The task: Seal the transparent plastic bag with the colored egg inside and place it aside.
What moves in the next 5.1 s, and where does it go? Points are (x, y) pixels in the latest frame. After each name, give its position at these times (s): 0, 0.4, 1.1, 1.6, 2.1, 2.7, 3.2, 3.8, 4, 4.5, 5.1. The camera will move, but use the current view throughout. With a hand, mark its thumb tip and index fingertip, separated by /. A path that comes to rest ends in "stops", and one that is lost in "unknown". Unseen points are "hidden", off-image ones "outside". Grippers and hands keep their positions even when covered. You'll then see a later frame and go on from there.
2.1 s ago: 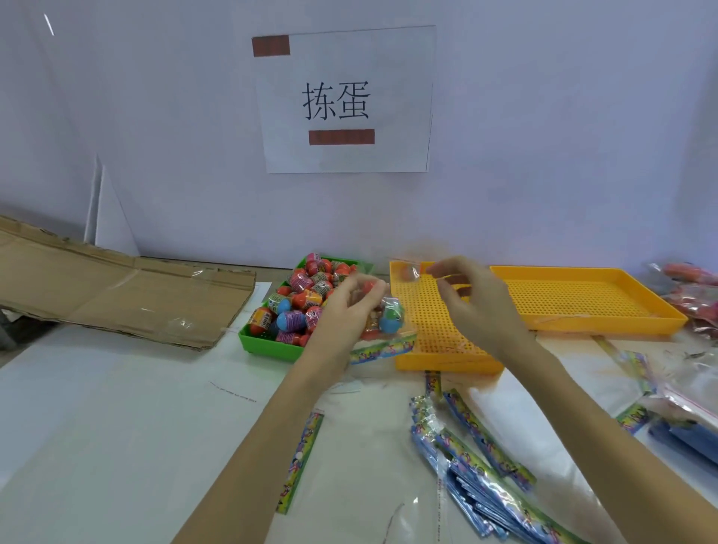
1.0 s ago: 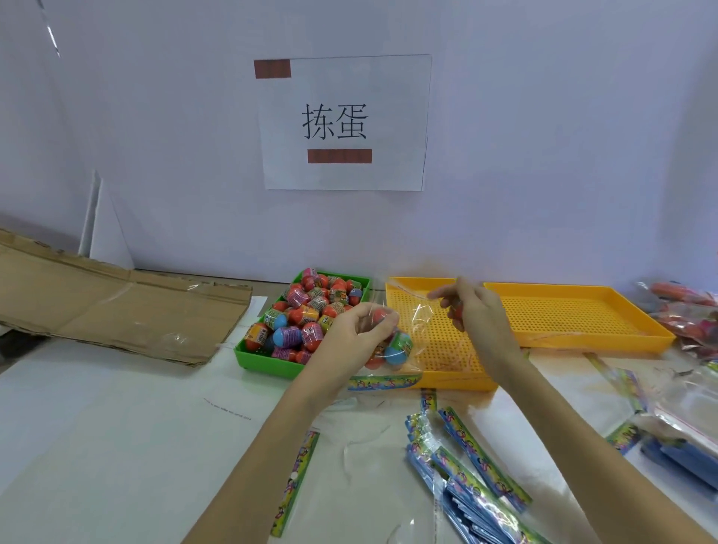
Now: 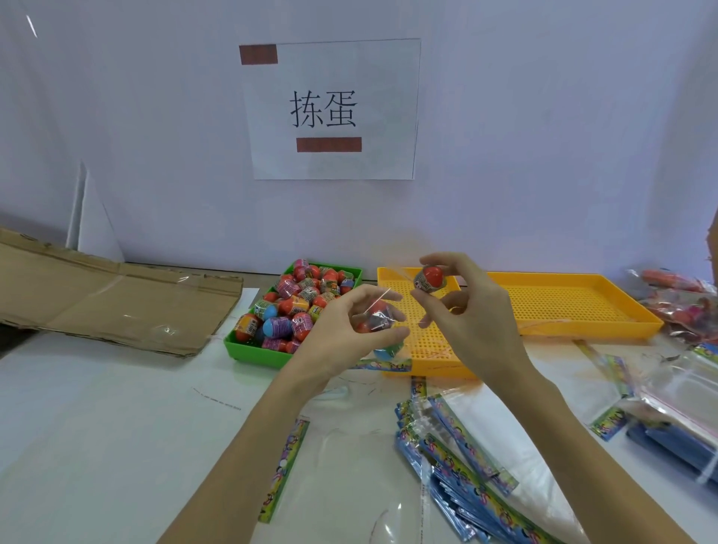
clear plastic bag of colored eggs: (381, 325) (379, 323) (387, 330) (390, 320) (406, 325) (400, 327) (387, 323) (388, 318) (384, 314) (405, 310) (401, 309)
red egg with grey wrapper: (430, 278) (416, 286) (408, 322) (403, 300) (418, 305) (405, 305) (397, 303) (398, 296) (395, 289) (418, 285) (417, 291)
left hand: (406, 327)/(401, 296) (405, 317)/(396, 286) (393, 298)/(395, 294) (376, 282)/(390, 281) (378, 288)/(393, 288) (373, 287)/(377, 286) (365, 278)/(367, 283) (373, 273)/(377, 280) (364, 267)/(364, 272) (391, 302)/(392, 273) (399, 306)/(397, 273)
right hand: (414, 292)/(426, 261) (409, 298)/(414, 273) (412, 296)/(400, 290) (413, 293)/(411, 290) (437, 277)/(429, 289) (411, 283)/(408, 294) (385, 323)/(378, 311) (381, 333)/(373, 309) (385, 308)/(380, 304) (403, 302)/(401, 304) (430, 275)/(412, 290)

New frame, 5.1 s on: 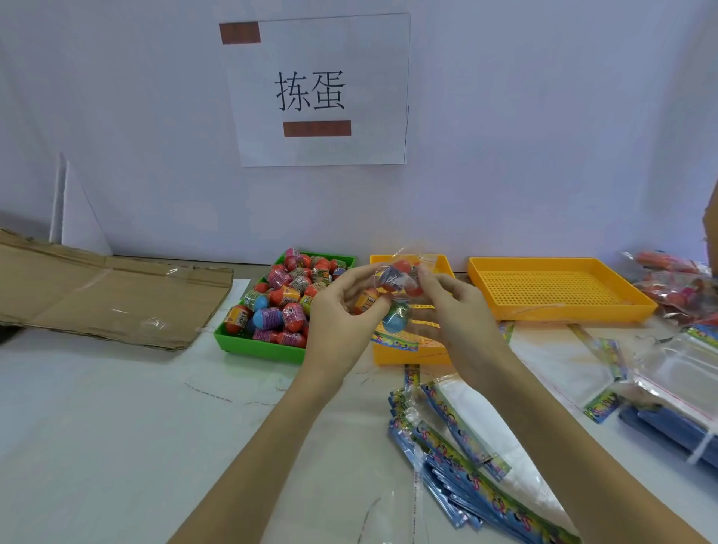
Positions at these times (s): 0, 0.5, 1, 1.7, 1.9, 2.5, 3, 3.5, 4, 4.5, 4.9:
clear plastic bag of colored eggs: (393, 297) (385, 315) (400, 334) (397, 335) (391, 340) (392, 350) (388, 354) (386, 355) (375, 332) (350, 337) (354, 342)
red egg with grey wrapper: (408, 278) (400, 293) (417, 323) (416, 323) (413, 331) (416, 344) (415, 349) (413, 348) (394, 319) (371, 326) (375, 332)
thin adhesive backing strip: hidden hidden hidden hidden hidden hidden hidden (401, 288) (444, 272) (469, 296) (469, 308)
left hand: (390, 294)/(388, 261) (370, 276)/(376, 279) (370, 268)/(378, 280) (369, 285)/(378, 284) (374, 283)/(380, 285) (393, 292)/(396, 278) (394, 294)/(395, 282) (395, 297)/(398, 287) (351, 280)/(351, 270) stops
right hand: (421, 262)/(403, 278) (409, 272)/(396, 277) (424, 268)/(406, 295) (436, 272)/(418, 278) (430, 263)/(427, 256) (409, 286)/(405, 276) (409, 290)/(406, 286) (406, 290)/(407, 290) (487, 264)/(489, 268) (465, 292)/(467, 285) (466, 298)/(472, 293)

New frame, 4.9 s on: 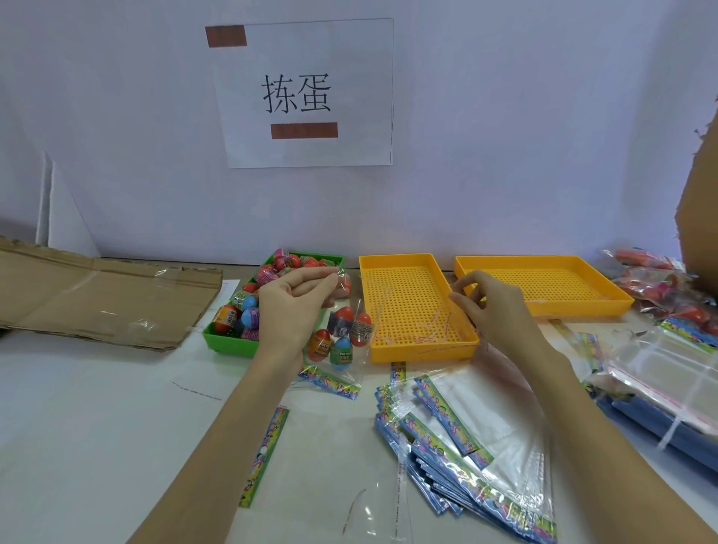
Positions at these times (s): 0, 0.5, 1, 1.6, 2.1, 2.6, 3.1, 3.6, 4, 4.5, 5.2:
clear plastic bag of colored eggs: (341, 339) (342, 337) (354, 328) (385, 325) (380, 325) (386, 330) (385, 329) (382, 331) (382, 328) (384, 346) (385, 307)
red egg with grey wrapper: (361, 329) (362, 328) (378, 317) (403, 310) (398, 310) (401, 312) (399, 311) (397, 314) (396, 310) (381, 322) (362, 295)
left hand: (333, 279)/(333, 269) (339, 280)/(340, 271) (343, 270)/(346, 258) (355, 290)/(353, 276) (347, 287)/(350, 285) (349, 294)/(351, 287) (347, 290)/(351, 280) (341, 299)/(352, 290) (349, 298)/(350, 288) (375, 296)/(378, 303) (353, 275)/(358, 285)
right hand: (451, 295)/(457, 290) (482, 275)/(478, 264) (415, 265)/(387, 297) (411, 275)/(395, 282) (415, 275)/(404, 279) (411, 286)/(405, 286) (415, 287)/(405, 279) (417, 294)/(404, 289) (407, 291)/(402, 286) (389, 280)/(397, 249) (405, 275)/(402, 292)

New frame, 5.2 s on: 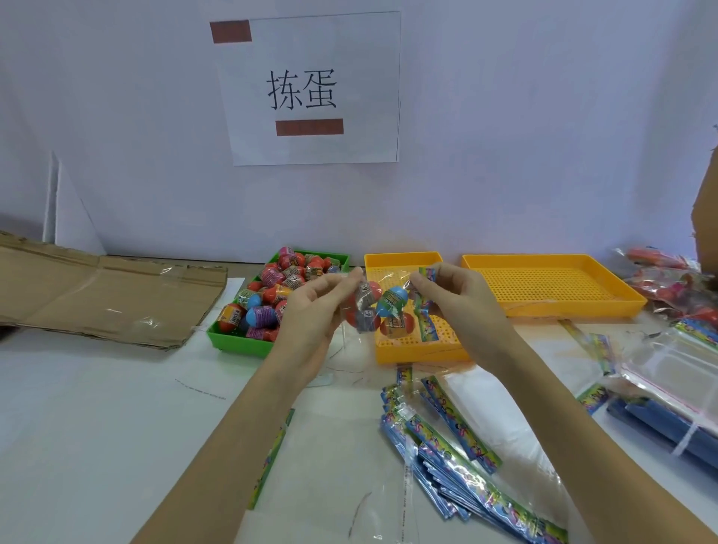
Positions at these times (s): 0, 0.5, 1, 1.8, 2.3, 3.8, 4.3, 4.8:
clear plastic bag of colored eggs: (392, 306) (381, 292) (389, 311) (369, 303) (367, 304) (362, 298) (358, 277) (362, 282)
red egg with grey wrapper: (368, 294) (358, 285) (369, 333) hidden hidden hidden hidden hidden
left hand: (359, 274)/(364, 284) (341, 265)/(349, 283) (371, 286)/(371, 297) (349, 264)/(356, 279) (341, 263)/(350, 281) (344, 266)/(344, 267) (351, 276)/(329, 257) (329, 263)/(327, 264)
right hand: (412, 274)/(408, 291) (408, 275)/(405, 293) (410, 274)/(401, 295) (403, 284)/(392, 286) (401, 282)/(390, 290) (382, 305)/(377, 291) (395, 277)/(393, 251) (382, 297)/(372, 302)

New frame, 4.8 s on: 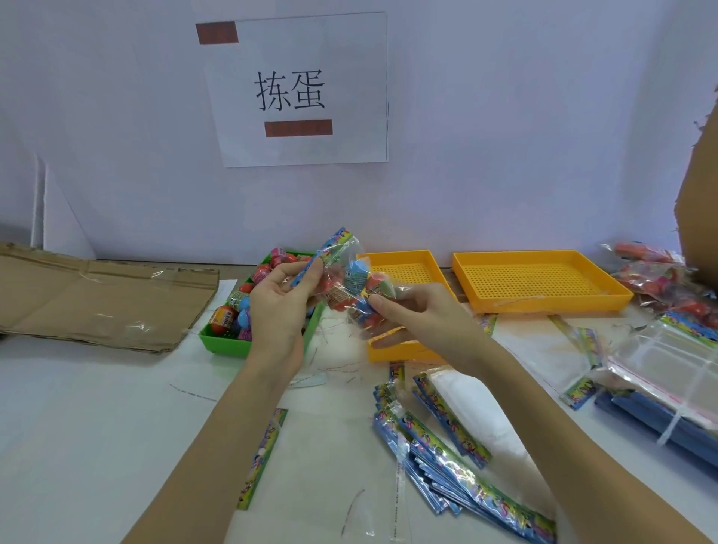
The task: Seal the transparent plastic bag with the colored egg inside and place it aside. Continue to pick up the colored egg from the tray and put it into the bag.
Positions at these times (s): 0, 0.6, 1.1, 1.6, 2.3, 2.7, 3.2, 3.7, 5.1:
clear plastic bag of colored eggs: (352, 283) (565, 273) stops
clear plastic bag with printed header: hidden hidden (484, 411) (393, 295) (352, 296) (306, 276) (345, 282) (368, 281) (381, 288)
clear plastic bag with printed header: hidden hidden hidden hidden (399, 272) (430, 403) (459, 389) stops
left hand: (319, 264)/(318, 265) (406, 317)/(408, 310) (466, 396)/(473, 391) (373, 285)/(375, 294) (330, 261)/(335, 293) (272, 247)/(285, 280) (310, 254)/(324, 277) (357, 264)/(353, 272) (362, 291)/(373, 283)
right hand: (373, 297)/(362, 302) (448, 263)/(434, 261) (437, 279)/(421, 280) (441, 248)/(412, 274) (445, 270)/(438, 278) (453, 331)/(441, 340) (449, 289)/(460, 298) (404, 280)/(407, 289) (423, 263)/(395, 271)

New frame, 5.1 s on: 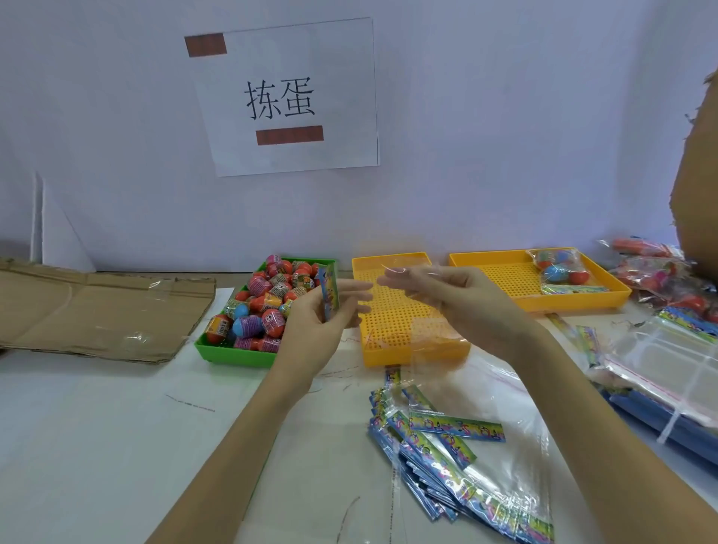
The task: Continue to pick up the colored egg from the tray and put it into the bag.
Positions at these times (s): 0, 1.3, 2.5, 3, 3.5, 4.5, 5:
clear plastic bag with printed header: (372, 292) (376, 295) (345, 300) (355, 321) (364, 341) (373, 343) (372, 349)
red egg with pink wrapper: hidden hidden hidden (264, 308) (307, 259) (368, 281) (352, 308)
left hand: (355, 295)/(365, 287) (370, 301)/(362, 289) (362, 303)/(351, 296) unknown
right hand: (413, 266)/(387, 275) (401, 283)/(382, 287) (407, 250)/(389, 252) (255, 315)/(244, 311) (299, 274)/(293, 246) (372, 278)/(370, 273) (353, 308)/(353, 291)

